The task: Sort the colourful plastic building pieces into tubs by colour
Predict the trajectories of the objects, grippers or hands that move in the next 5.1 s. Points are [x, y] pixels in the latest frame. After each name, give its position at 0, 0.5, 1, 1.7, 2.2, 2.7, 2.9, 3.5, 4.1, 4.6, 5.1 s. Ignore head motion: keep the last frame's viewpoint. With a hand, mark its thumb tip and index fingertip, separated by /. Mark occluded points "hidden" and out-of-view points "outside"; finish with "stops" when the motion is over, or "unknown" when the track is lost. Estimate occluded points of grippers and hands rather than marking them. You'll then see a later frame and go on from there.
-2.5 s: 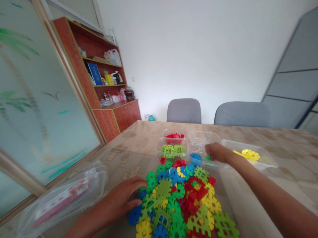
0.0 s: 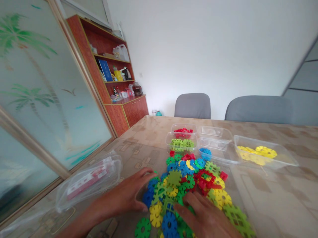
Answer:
bunch of blue flower discs: [149, 194] [150, 192] [157, 197] [171, 206] [181, 220] [220, 146] [219, 152] [220, 154] stops
blue flower disc: hidden hidden hidden hidden hidden hidden hidden hidden [161, 171] [152, 199] [149, 212]
blue flower disc: hidden hidden hidden hidden hidden hidden hidden hidden [182, 171] [188, 174] [184, 179]
green flower disc: hidden hidden hidden hidden hidden hidden hidden hidden [163, 177] [154, 209] [152, 216]
left hand: [147, 211]/[158, 177] [151, 203]/[157, 193] unknown
right hand: [186, 227]/[177, 211] [165, 232]/[165, 226] [163, 230]/[166, 231] [183, 209]/[184, 216] [185, 216]/[185, 217] [221, 143]/[220, 144] [223, 143]/[221, 146] [196, 172]/[190, 176] [184, 178]/[180, 175] [190, 170]/[185, 174] [182, 183]/[181, 177]

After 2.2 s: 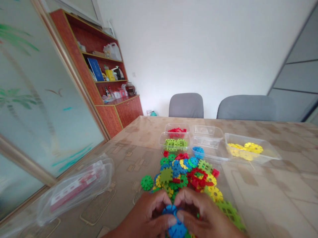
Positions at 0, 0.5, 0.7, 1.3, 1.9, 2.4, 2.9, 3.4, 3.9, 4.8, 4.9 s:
bunch of blue flower discs: [174, 220] [212, 145] [211, 150] [212, 152] stops
blue flower disc: hidden hidden hidden hidden [155, 172] [145, 202] [142, 215] [148, 188] [155, 183] [181, 175] [183, 175]
blue flower disc: hidden hidden hidden hidden [176, 170] [182, 174] [177, 179] [183, 182] [185, 186] [189, 179] [191, 177]
yellow flower disc: hidden hidden hidden hidden hidden hidden [175, 184] [177, 186] [178, 189] stops
green flower disc: hidden hidden hidden hidden [156, 178] [148, 211] [146, 219] [153, 190] [162, 185] hidden hidden
left hand: [179, 217]/[170, 216] [152, 179]/[154, 179] [146, 182]/[149, 181] [163, 169]/[169, 164] [155, 173]/[155, 176] [146, 201]/[146, 204] [143, 221]/[144, 209] [152, 184]/[155, 185] [158, 180]/[162, 181] [182, 179]/[177, 174] [179, 177]/[177, 174]
right hand: [177, 217]/[178, 218] [213, 141]/[212, 143] [215, 142]/[213, 144] [190, 171]/[184, 175] [177, 177]/[174, 175] [184, 169]/[178, 174] [175, 183]/[175, 177] [181, 186]/[175, 181] [184, 190]/[180, 185] [183, 179]/[185, 180] [186, 174]/[190, 177]

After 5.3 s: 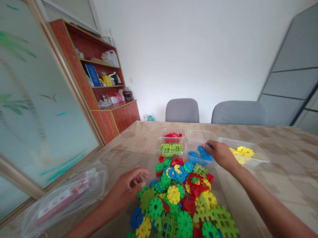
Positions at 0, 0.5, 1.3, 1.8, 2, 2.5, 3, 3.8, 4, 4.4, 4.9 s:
green flower disc: hidden hidden hidden [152, 172] [165, 169] [166, 171] [152, 182] hidden hidden hidden hidden
blue flower disc: hidden hidden hidden hidden hidden hidden [160, 174] [158, 173] [158, 173] [166, 172] [187, 157]
blue flower disc: hidden hidden hidden hidden hidden [186, 188] [186, 188] [187, 190] [189, 188] [180, 177] [192, 163]
left hand: [146, 183]/[149, 179] [143, 186]/[148, 190] [151, 195]/[155, 184] [154, 174]/[155, 175] [163, 171]/[165, 172] [165, 175]/[163, 173] [147, 177]/[148, 182] [156, 178]/[157, 172] [158, 178]/[158, 173] [168, 174]/[166, 173] [175, 169]/[177, 166]
right hand: [204, 145]/[206, 151] [195, 173]/[192, 179] [177, 180]/[171, 183] [181, 175]/[174, 178] [181, 178]/[175, 184] [182, 173]/[173, 174] [178, 169]/[177, 177] [189, 191]/[188, 186] [187, 187]/[189, 184] [178, 173]/[181, 174] [191, 157]/[191, 158]

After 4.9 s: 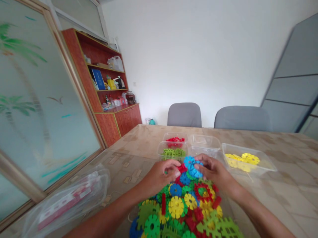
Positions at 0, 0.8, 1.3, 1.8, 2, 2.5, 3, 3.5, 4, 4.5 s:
bunch of blue flower discs: hidden [152, 190] [155, 191] [152, 187] [152, 180] [149, 182] [153, 186] [153, 186] [157, 186] [180, 160]
bunch of blue flower discs: hidden [175, 191] [184, 187] [199, 186] [196, 179] [192, 181] [191, 183] [192, 183] [194, 182] [220, 154]
left hand: [179, 175]/[180, 172] [156, 197]/[155, 189] [155, 186]/[158, 185] [152, 192]/[158, 187] [152, 182]/[157, 181] [153, 186]/[158, 184] [153, 187]/[160, 184] [154, 189]/[156, 186] [158, 183]/[160, 184] [181, 157]/[184, 157]
right hand: [195, 163]/[194, 164] [187, 178]/[183, 181] [185, 185]/[184, 185] [198, 182]/[198, 188] [196, 179]/[194, 183] [193, 180]/[192, 184] [191, 180]/[189, 184] [192, 186]/[188, 181] [195, 185]/[192, 181] [216, 152]/[215, 153]

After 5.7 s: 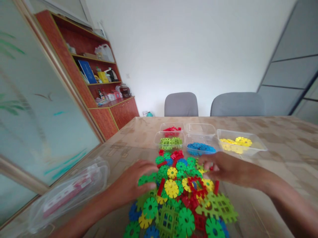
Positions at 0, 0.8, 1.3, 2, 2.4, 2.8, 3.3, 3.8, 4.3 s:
bunch of blue flower discs: [183, 163] [183, 163] [181, 163] [208, 148] [213, 139] [210, 140] [206, 150] hidden hidden
left hand: [156, 184]/[161, 171] [163, 163]/[165, 166] [167, 165]/[170, 163] [169, 167]/[171, 163] [166, 164]/[168, 169] [167, 160]/[171, 162] [156, 162]/[158, 165] outside/[163, 194] [178, 190]/[177, 172]
right hand: [204, 174]/[198, 168] [188, 165]/[182, 170] [184, 167]/[181, 165] [210, 148]/[212, 151] [214, 140]/[216, 142] [209, 141]/[211, 143] [214, 140]/[211, 139] [225, 221]/[205, 186] [210, 180]/[209, 183]

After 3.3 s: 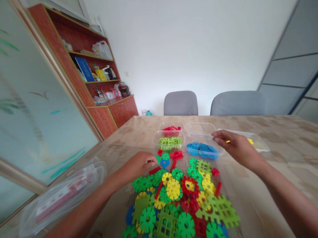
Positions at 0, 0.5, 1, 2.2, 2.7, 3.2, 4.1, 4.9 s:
bunch of yellow flower discs: hidden [169, 184] [169, 184] [163, 175] [165, 177] [162, 169] [210, 154] hidden
bunch of yellow flower discs: hidden [207, 182] [207, 183] [206, 179] [192, 183] [196, 174] [210, 158] [231, 147]
left hand: [155, 163]/[158, 166] outside/[162, 196] [178, 192]/[177, 173] [162, 181]/[171, 172] [160, 184]/[169, 177] [163, 173]/[164, 169] [211, 159]/[200, 152] [235, 145]/[233, 143]
right hand: [216, 140]/[213, 139] [227, 225]/[206, 188] [211, 182]/[210, 184] [206, 176]/[201, 180] [194, 186]/[188, 178] [194, 176]/[196, 175] [208, 156]/[207, 159] [253, 145]/[247, 147]

